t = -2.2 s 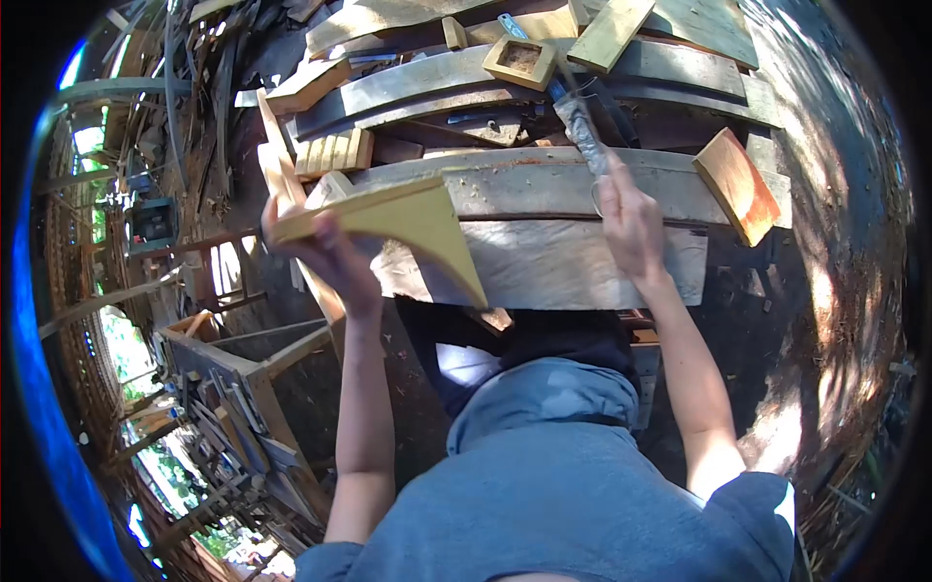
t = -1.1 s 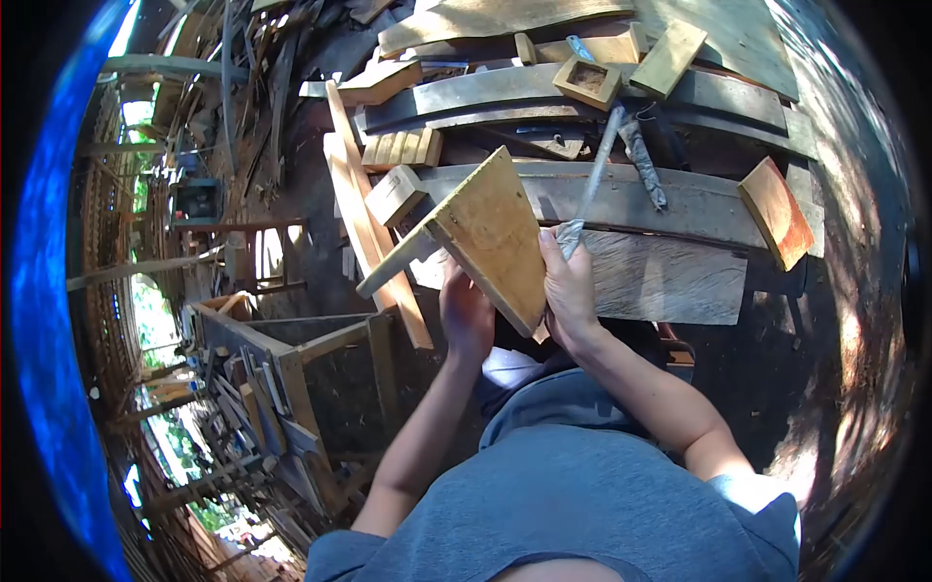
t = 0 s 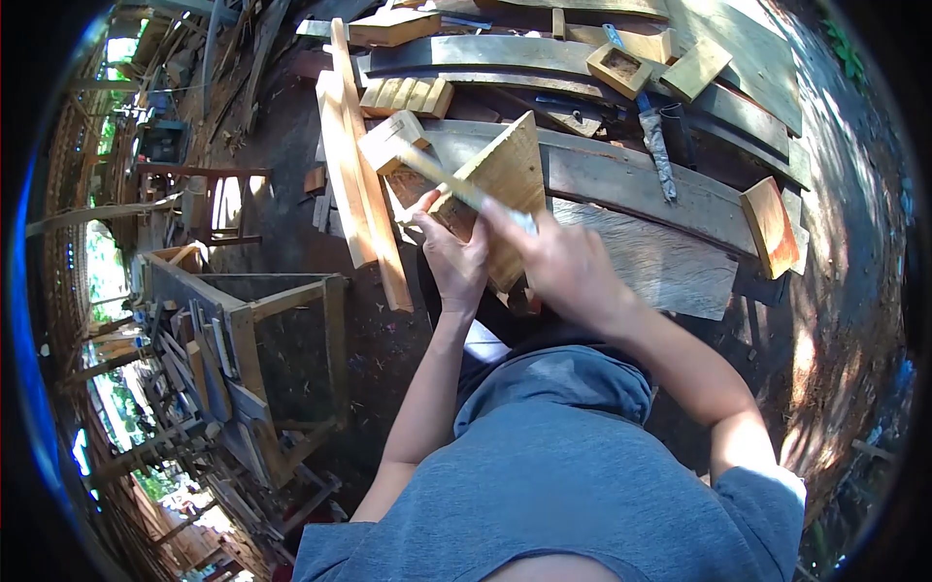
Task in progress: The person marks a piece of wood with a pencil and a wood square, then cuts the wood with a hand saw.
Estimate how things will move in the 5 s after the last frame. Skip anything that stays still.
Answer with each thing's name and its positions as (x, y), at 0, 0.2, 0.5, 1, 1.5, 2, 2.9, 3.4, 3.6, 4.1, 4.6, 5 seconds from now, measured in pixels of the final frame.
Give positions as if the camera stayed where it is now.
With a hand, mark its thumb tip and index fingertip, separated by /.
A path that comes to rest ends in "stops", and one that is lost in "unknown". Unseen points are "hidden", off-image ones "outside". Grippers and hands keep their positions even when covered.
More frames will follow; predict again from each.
wooden shelf bracket with curved sides: (488, 189) (479, 191) (477, 198) (477, 191) (476, 192) (468, 198) (451, 174) (447, 175) (456, 179) stops
long file with wrapped handle: (459, 188) (455, 144) (483, 121) (446, 174) (490, 111) (457, 157) (492, 125) (479, 119) (463, 174) (482, 121) (453, 159) (474, 124)
left hand: (488, 209)/(442, 193) (483, 200)/(436, 181) (483, 200)/(436, 182) (481, 196)/(427, 174) (483, 201)/(427, 176) (484, 201)/(422, 175) (473, 212)/(409, 153) (477, 204)/(427, 163) (473, 202)/(427, 172) (473, 194)/(431, 161) (466, 196)/(421, 170) (481, 200)/(440, 168)
right hand: (528, 243)/(492, 198) (514, 198)/(483, 154) (540, 178)/(513, 137) (526, 260)/(485, 212) (544, 180)/(518, 141) (531, 201)/(497, 166) (536, 184)/(524, 145) (516, 181)/(509, 134) (517, 249)/(497, 196) (516, 198)/(511, 148) (509, 245)/(490, 188) (521, 196)/(507, 148)

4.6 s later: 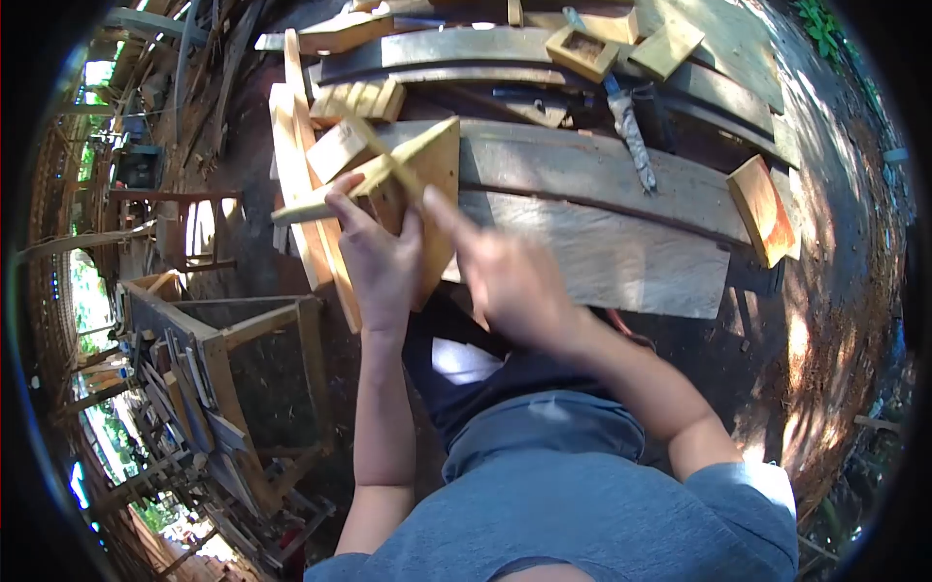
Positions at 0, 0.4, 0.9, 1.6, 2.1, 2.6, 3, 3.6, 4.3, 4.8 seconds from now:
long file with wrapped handle: (393, 160) (417, 119) (408, 151) (400, 157) (412, 125) (409, 148) (418, 125) (419, 142) (408, 145) (427, 112)
left hand: (413, 202)/(360, 175) (429, 204)/(380, 172) (422, 198)/(368, 168) (420, 199)/(367, 173) (425, 202)/(370, 173) stops
right hand: (465, 254)/(437, 190) (476, 197)/(457, 144) (474, 242)/(450, 187) (459, 243)/(447, 187) (460, 213)/(450, 161) (482, 245)/(455, 189) (473, 211)/(458, 160) (476, 234)/(460, 180) (458, 249)/(447, 192) (455, 189)/(452, 146)

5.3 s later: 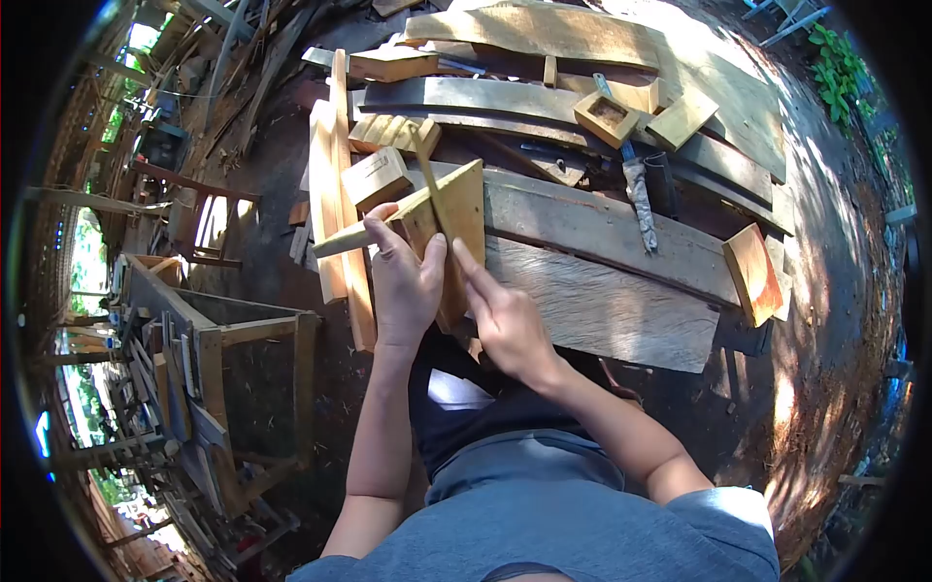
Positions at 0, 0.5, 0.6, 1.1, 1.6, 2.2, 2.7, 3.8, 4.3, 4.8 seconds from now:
wooden shelf bracket with curved sides: (434, 215) (434, 224) (431, 226) (426, 198) (433, 218) (416, 212) (427, 213) (419, 206) (418, 203) (421, 197)
long file with wrapped handle: (434, 189) (439, 167) (438, 152) (473, 158) (469, 157) (439, 179) (457, 193) (463, 174) (470, 171) (483, 150)
left hand: (434, 230)/(394, 201) (433, 235)/(393, 210) (431, 235)/(395, 206) (456, 241)/(383, 177) (473, 261)/(362, 224) (449, 246)/(446, 234) (462, 263)/(454, 256) (443, 260)/(435, 254) (441, 266)/(443, 254) (438, 244)/(425, 235)
right hand: (468, 284)/(460, 237) (474, 239)/(464, 207) (473, 215)/(463, 186) (508, 227)/(500, 188) (509, 219)/(501, 182) (487, 251)/(470, 205) (496, 277)/(488, 223) (496, 265)/(488, 222) (497, 251)/(492, 209) (496, 196)/(490, 181)

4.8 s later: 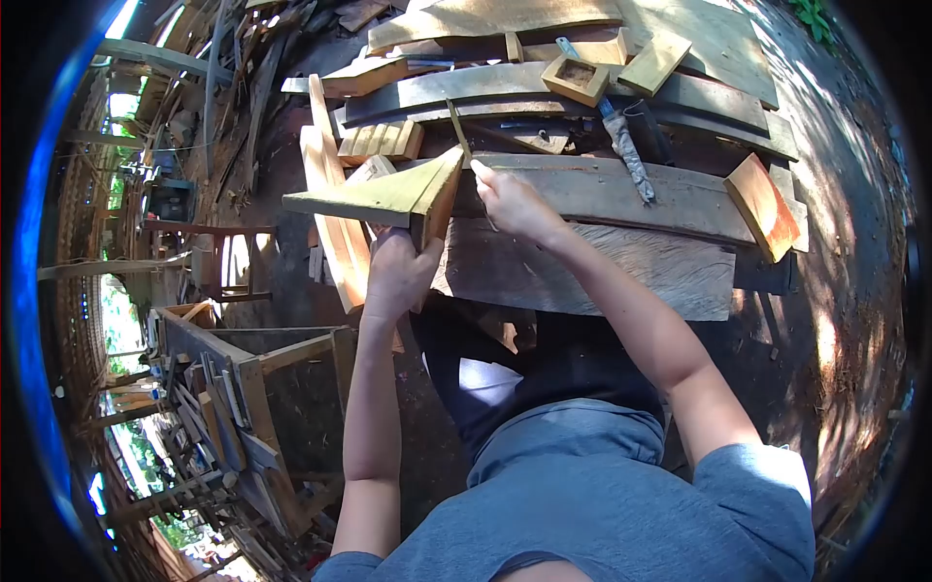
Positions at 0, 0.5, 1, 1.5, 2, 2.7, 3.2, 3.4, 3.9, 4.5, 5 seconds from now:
wooden shelf bracket with curved sides: (408, 196) (414, 216) (413, 223) (410, 219) (410, 218) (413, 217) (412, 220) (414, 215) stops
long file with wrapped handle: (462, 138) (388, 210) (414, 187) (407, 171) (415, 194) (417, 163) (427, 141) (380, 203) (392, 214) (443, 153) (433, 173)
left hand: (433, 237)/(421, 230) (427, 247)/(433, 252) (434, 252)/(438, 250) (429, 246)/(430, 234) (435, 245)/(437, 241) (435, 246)/(434, 236) (439, 252)/(439, 245) (441, 253)/(437, 246) (448, 255)/(438, 248) (457, 254)/(443, 245) (453, 250)/(437, 246)
right hand: (483, 180)/(475, 166) (456, 299)/(432, 244) (462, 249)/(442, 212) (452, 232)/(436, 195) (468, 273)/(446, 229) (463, 232)/(450, 191) (464, 178)/(448, 151) (466, 279)/(434, 235) (481, 293)/(445, 245) (493, 209)/(474, 167) (491, 252)/(471, 211)

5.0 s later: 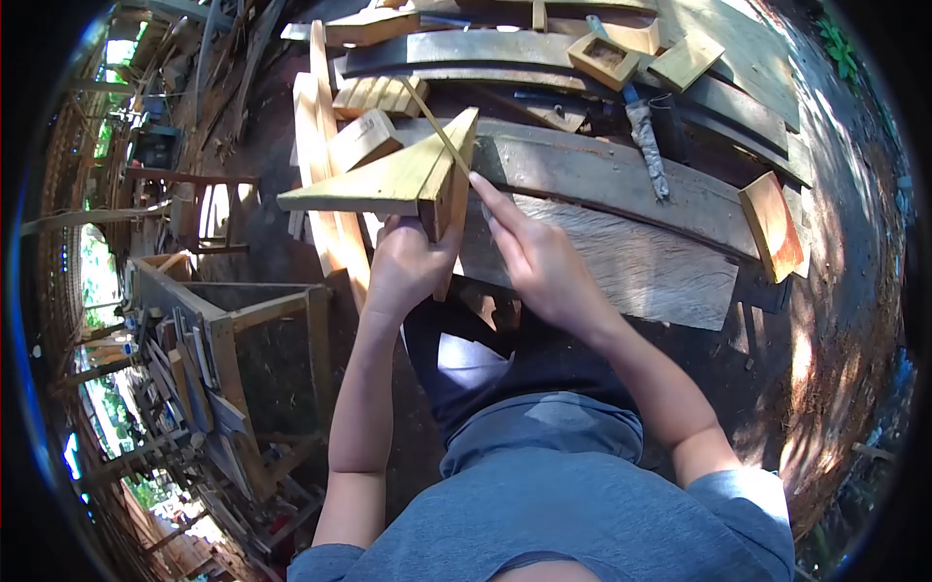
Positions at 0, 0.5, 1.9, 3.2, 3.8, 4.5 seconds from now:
long file with wrapped handle: (441, 134) (439, 135) (441, 138) (426, 104) (429, 134) (430, 128)
left hand: (452, 220)/(433, 214) (444, 239)/(440, 228) (438, 217)/(429, 205) (449, 225)/(436, 214) stops
right hand: (495, 229)/(477, 181) (478, 229)/(470, 177) (478, 230)/(470, 176) (465, 174)/(452, 135) (473, 218)/(458, 170) (504, 197)/(474, 152)

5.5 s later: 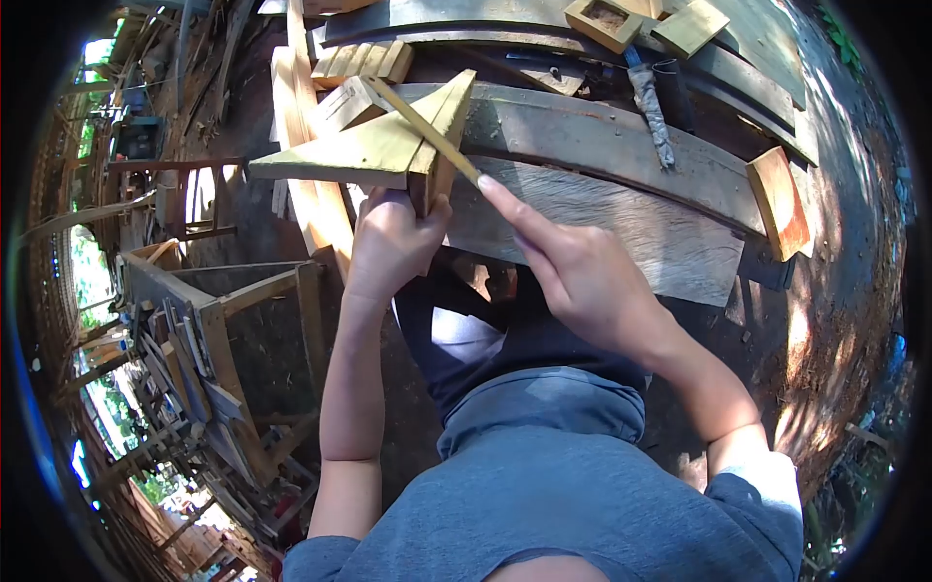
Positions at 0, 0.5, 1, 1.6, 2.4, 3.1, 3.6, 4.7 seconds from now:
long file with wrapped handle: (433, 135) (423, 122) (434, 136) (406, 93) (376, 134) (379, 111) (387, 115) (407, 114)
left hand: (442, 199)/(422, 196) (441, 200)/(421, 193) (444, 195)/(429, 198) (434, 215)/(427, 209) (430, 203)/(425, 197) (432, 205)/(429, 198) (445, 209)/(435, 216) (457, 206)/(439, 193)
right hand: (527, 244)/(489, 179) (514, 229)/(477, 162) (493, 258)/(482, 188) (454, 188)/(443, 132) (446, 240)/(422, 178) (446, 203)/(421, 145) (461, 209)/(434, 155) (500, 222)/(465, 159)

